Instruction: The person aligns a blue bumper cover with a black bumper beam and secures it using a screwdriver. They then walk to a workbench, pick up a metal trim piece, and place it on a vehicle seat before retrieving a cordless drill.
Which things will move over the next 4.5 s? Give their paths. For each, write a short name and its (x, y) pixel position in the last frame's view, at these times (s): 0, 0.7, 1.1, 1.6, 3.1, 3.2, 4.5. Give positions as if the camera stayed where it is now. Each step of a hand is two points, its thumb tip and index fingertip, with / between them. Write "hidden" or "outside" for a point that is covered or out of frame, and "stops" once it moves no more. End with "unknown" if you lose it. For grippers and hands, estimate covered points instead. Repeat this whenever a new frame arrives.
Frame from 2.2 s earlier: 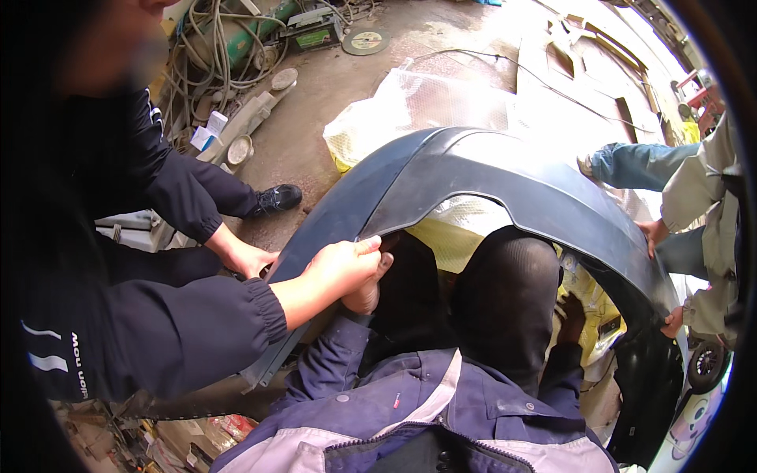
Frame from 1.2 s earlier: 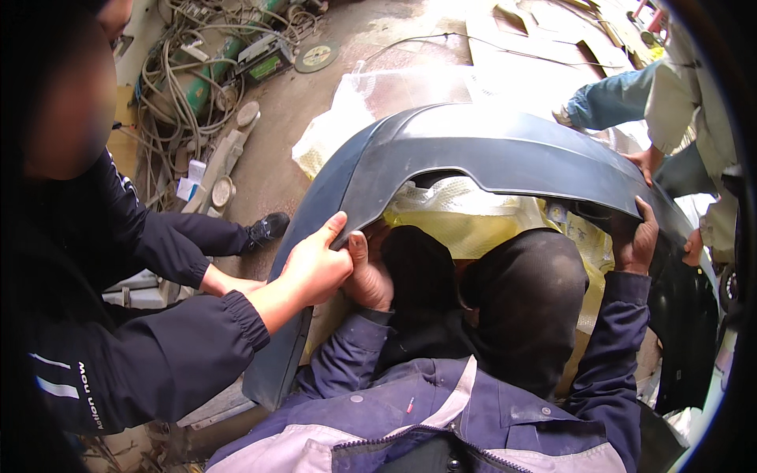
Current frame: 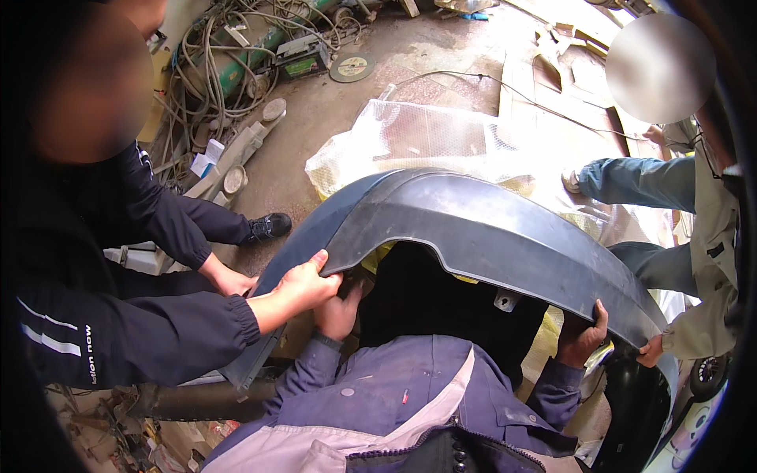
blue bumper cover with black inside: (485, 225) (547, 278) (554, 281) (578, 284) (575, 226) (553, 208) (499, 194)
left hand: (357, 285)/(339, 264) (289, 253)/(293, 267) (272, 277)/(291, 308) (298, 234)/(313, 219) (422, 63)/(415, 62) (436, 49)/(427, 50) (333, 165)/(310, 152)
right hand: (599, 302)/(591, 289) (622, 341)/(614, 316) (628, 347)/(629, 325) (623, 329)/(622, 316) (529, 300)/(527, 303) (539, 292)/(532, 292) (550, 271)/(548, 269)

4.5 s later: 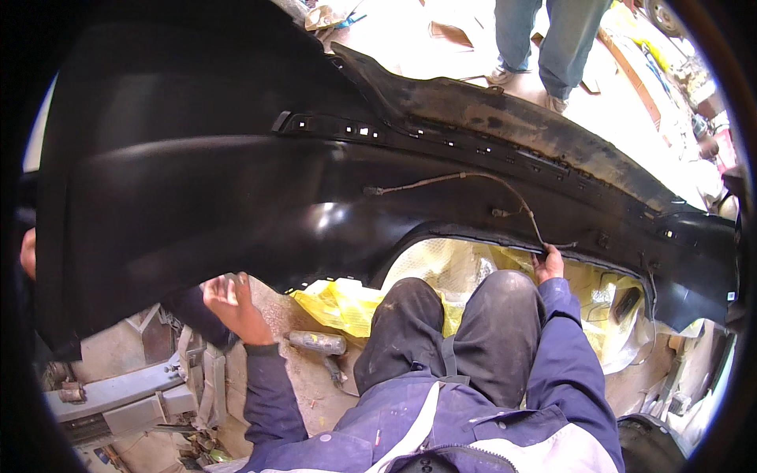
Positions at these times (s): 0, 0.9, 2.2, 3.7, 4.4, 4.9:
blue bumper cover with black inside: (455, 189) (423, 189) (435, 127) (405, 114) (383, 170) (369, 158)
left hand: (241, 276)/(219, 271) (253, 283)/(245, 272) unknown
right hand: (546, 243)/(544, 241) (463, 116)/(461, 111) (360, 113)/(352, 113) (368, 142)/(363, 139) (373, 137)/(361, 128) (374, 153)/(368, 133)

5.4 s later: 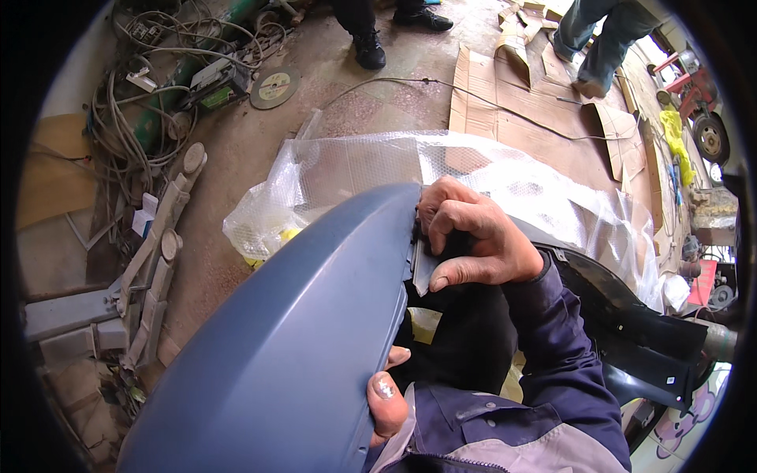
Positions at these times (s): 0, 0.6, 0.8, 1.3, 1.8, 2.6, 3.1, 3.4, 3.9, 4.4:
blue bumper cover with black inside: (408, 266) (406, 276) (413, 277) (447, 286) (446, 274) (435, 259) (417, 246) (410, 235) (401, 236) (402, 229)
left hand: (367, 377)/(378, 346) (382, 371)/(396, 358) (381, 358)/(390, 344) (378, 308)/(385, 305) (395, 130)/(371, 165) (387, 110)/(407, 94) (410, 90)/(411, 87) (415, 75)/(421, 79) (405, 87)/(415, 89) (408, 99)/(409, 98)
right hand: (435, 295)/(442, 248) (436, 302)/(399, 221) (442, 276)/(421, 230) (452, 246)/(430, 214) (421, 150)/(416, 141) (412, 125)/(407, 120) (387, 125)/(414, 101) (390, 112)/(419, 91) (390, 114)/(411, 99) (394, 117)/(401, 106)

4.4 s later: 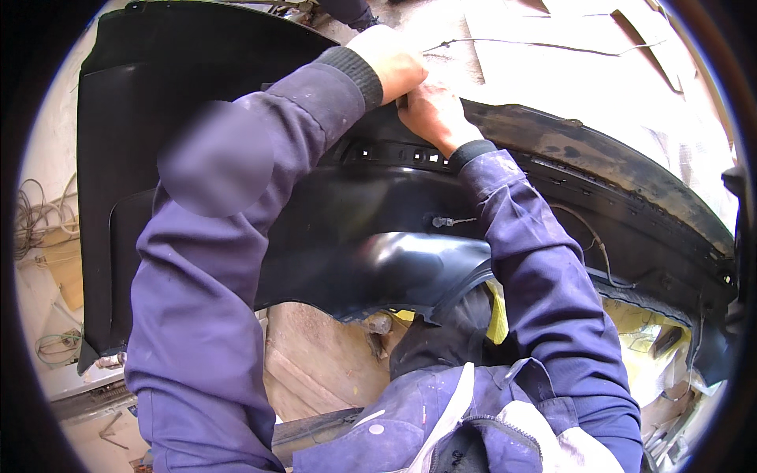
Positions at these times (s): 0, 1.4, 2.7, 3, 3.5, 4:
blue bumper cover with black inside: (450, 201) (453, 202) (507, 197) (565, 201) (589, 201) (593, 201)
left hand: (398, 70)/(401, 68) (392, 87)/(382, 84) (398, 70)/(395, 69) (386, 72)/(387, 71) (384, 78)/(387, 60) (403, 75)/(415, 54)
right hand: (402, 92)/(404, 79) (397, 95)/(402, 81) (460, 124)/(459, 92) (531, 279)/(541, 268) (539, 369)/(553, 371) (539, 382)/(554, 380)

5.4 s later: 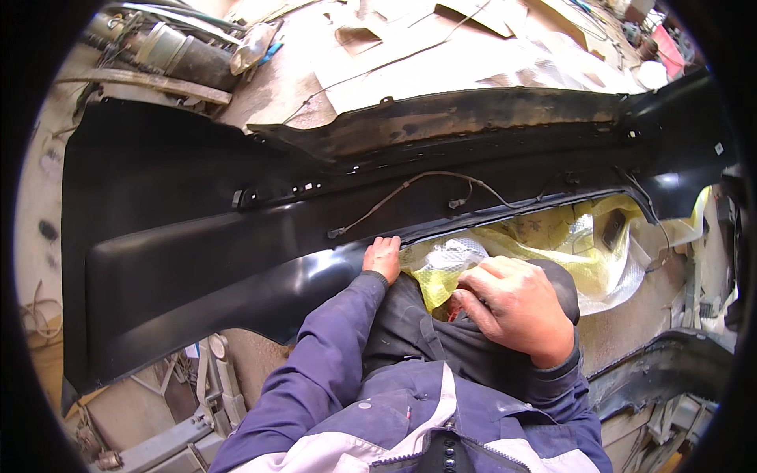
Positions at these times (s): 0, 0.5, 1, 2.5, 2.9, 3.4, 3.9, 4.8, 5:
blue bumper cover with black inside: (420, 163) (400, 178) (370, 198) (472, 148) stops
left hand: (393, 254)/(396, 246) (395, 253)/(396, 247) (402, 279)/(390, 267) outside/(432, 433) outside outside outside (159, 426)/(166, 427) (156, 416)/(162, 414)
right hand: (466, 296)/(471, 287) (467, 293)/(477, 286) (476, 282)/(477, 276) (472, 388)/(474, 369) (518, 411)/(527, 374) (538, 380)/(539, 388) (367, 424)/(379, 426) outside outside

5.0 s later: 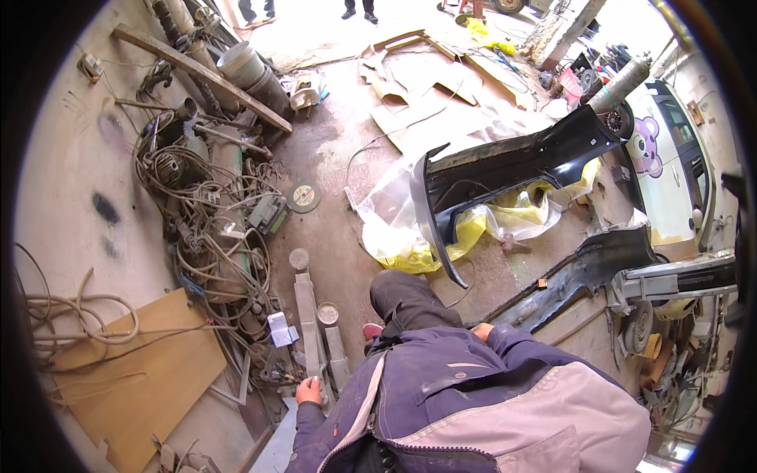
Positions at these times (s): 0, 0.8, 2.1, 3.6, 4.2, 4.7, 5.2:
left hand: (315, 377)/(315, 377) (262, 284)/(258, 286) (345, 186)/(345, 179) (398, 193)/(380, 190) (410, 193)/(394, 189) (407, 189)/(391, 191) (398, 191)/(383, 191)
right hand: (463, 339)/(465, 339) (408, 308)/(405, 312) (452, 341)/(447, 342) (686, 293)/(684, 285) (669, 254)/(669, 258) (532, 218)/(531, 221) (497, 226)/(495, 221)

